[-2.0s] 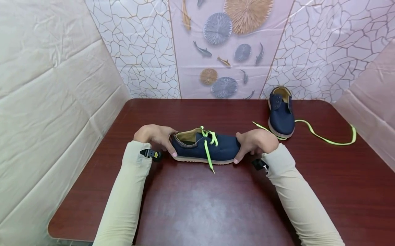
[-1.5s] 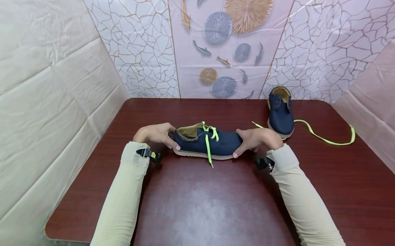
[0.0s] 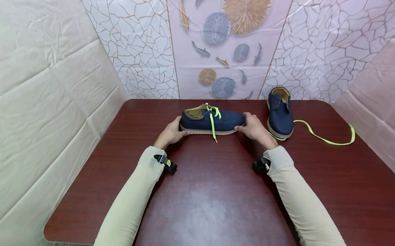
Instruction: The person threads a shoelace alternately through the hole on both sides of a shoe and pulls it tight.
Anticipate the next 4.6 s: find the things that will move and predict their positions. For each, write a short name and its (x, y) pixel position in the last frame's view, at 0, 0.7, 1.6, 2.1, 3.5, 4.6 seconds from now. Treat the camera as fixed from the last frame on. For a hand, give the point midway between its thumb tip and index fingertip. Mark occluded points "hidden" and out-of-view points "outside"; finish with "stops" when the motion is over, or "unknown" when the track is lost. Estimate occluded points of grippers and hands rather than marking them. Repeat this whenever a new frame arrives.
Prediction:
navy shoe with tan lining: (280, 114) (278, 110) (279, 110) (282, 111) (220, 154) (210, 148)
left hand: (191, 124) (190, 124) (188, 123) (188, 122) (204, 144) (195, 144)
right hand: (243, 119) (283, 113) (283, 120) (287, 120) (242, 157) (230, 148)

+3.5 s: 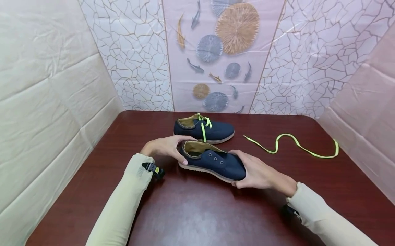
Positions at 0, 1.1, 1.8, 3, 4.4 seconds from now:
navy shoe with tan lining: (212, 163) (202, 158) (205, 158) (208, 160) (206, 153)
neon green shoelace: (295, 139) (295, 139) (295, 139) (292, 139) (276, 153)
left hand: (197, 153) (188, 153) (192, 153) (215, 156) (214, 147)
right hand: (234, 167) (222, 158) (223, 151) (252, 147) (226, 148)

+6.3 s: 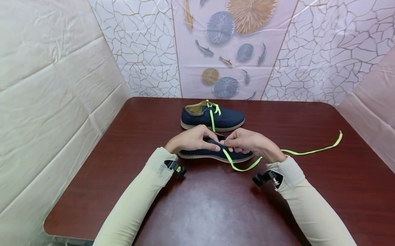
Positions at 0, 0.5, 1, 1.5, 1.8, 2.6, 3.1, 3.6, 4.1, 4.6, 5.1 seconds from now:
neon green shoelace: (284, 151) (284, 150) (259, 158) (243, 165) (233, 165) (235, 163) stops
left hand: (225, 149) (224, 152) (222, 153) (219, 151) (217, 148) (222, 143) (222, 133) (223, 134) (219, 131) stops
right hand: (230, 147) (230, 149) (230, 133) (251, 106) (272, 92) (266, 93) (235, 114) (229, 132) (226, 142) (230, 139) (228, 139)

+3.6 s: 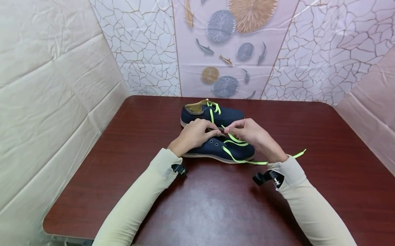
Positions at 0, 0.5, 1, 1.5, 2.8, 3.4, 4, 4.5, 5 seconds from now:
left hand: (224, 133) (219, 130) (219, 131) (217, 129) (217, 117) (210, 106) (208, 101) (203, 89) (199, 82)
right hand: (229, 132) (227, 141) (230, 138) (228, 138) (224, 138) (226, 139) (229, 138) (226, 140) (228, 138)

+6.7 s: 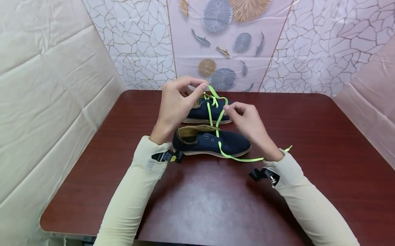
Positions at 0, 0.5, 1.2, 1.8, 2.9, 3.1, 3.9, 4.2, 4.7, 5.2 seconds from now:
left hand: (211, 86) (222, 112) (221, 129) (215, 137) (212, 139) (212, 140) (216, 144) (212, 140) (214, 136) (213, 136)
right hand: (227, 110) (223, 113) (221, 127) (221, 128) (221, 136) (221, 138) (222, 137) (222, 131) (219, 131) (221, 139)

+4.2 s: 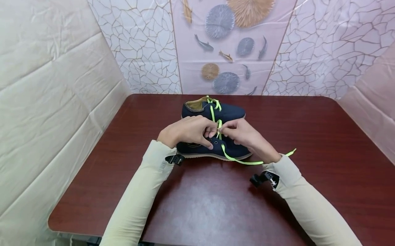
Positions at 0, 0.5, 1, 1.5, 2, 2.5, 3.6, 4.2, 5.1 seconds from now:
left hand: (215, 142) (217, 139) (216, 139) (215, 138) (215, 137) (206, 128) (191, 99) (210, 117) (212, 125)
right hand: (224, 134) (221, 134) (223, 141) (221, 146) (223, 144) (225, 144) (227, 145) (221, 122) (222, 127)

